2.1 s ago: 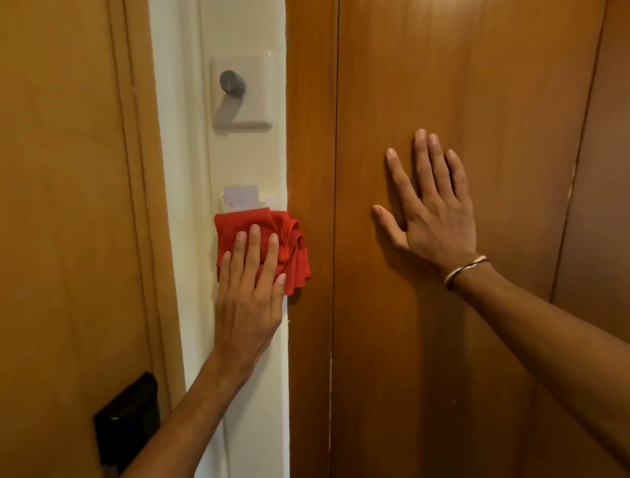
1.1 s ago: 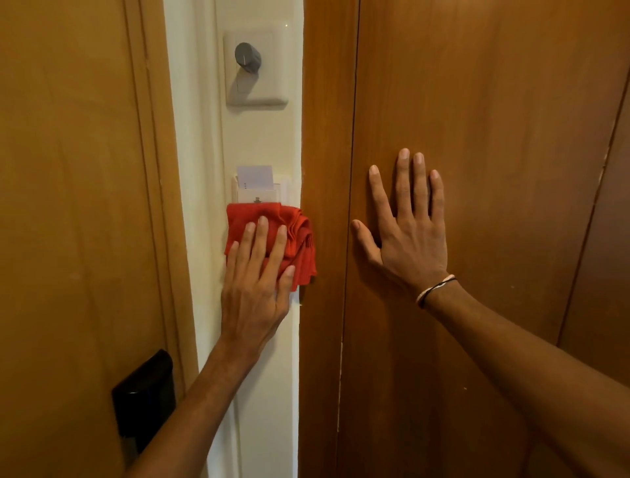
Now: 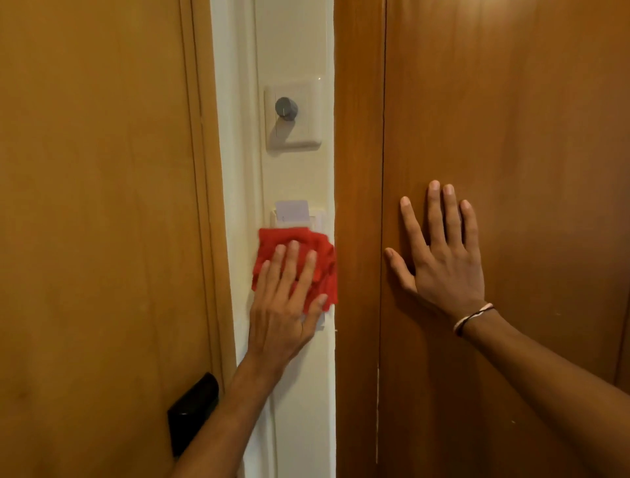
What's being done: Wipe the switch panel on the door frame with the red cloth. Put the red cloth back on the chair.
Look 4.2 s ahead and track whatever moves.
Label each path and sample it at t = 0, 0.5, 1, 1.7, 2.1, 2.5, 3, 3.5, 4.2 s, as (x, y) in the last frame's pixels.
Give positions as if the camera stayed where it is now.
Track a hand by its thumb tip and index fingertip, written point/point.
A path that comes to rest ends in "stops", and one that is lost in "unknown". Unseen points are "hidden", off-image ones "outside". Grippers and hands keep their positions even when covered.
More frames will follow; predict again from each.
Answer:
red cloth: (294, 267) (311, 278) (292, 278) (293, 255) (302, 276) (306, 295) (517, 340) outside hidden
left hand: (326, 291)/(309, 253) (335, 299)/(320, 264) (305, 291)/(287, 263) (309, 270)/(295, 240) (289, 263)/(275, 238) (295, 274)/(263, 251) (495, 323)/(466, 302) outside outside
right hand: (391, 246)/(413, 195) (393, 246)/(415, 194) (390, 245)/(414, 194) (390, 247)/(413, 196) (378, 252)/(392, 209) (317, 287)/(332, 277) (545, 324)/(542, 322) outside unknown

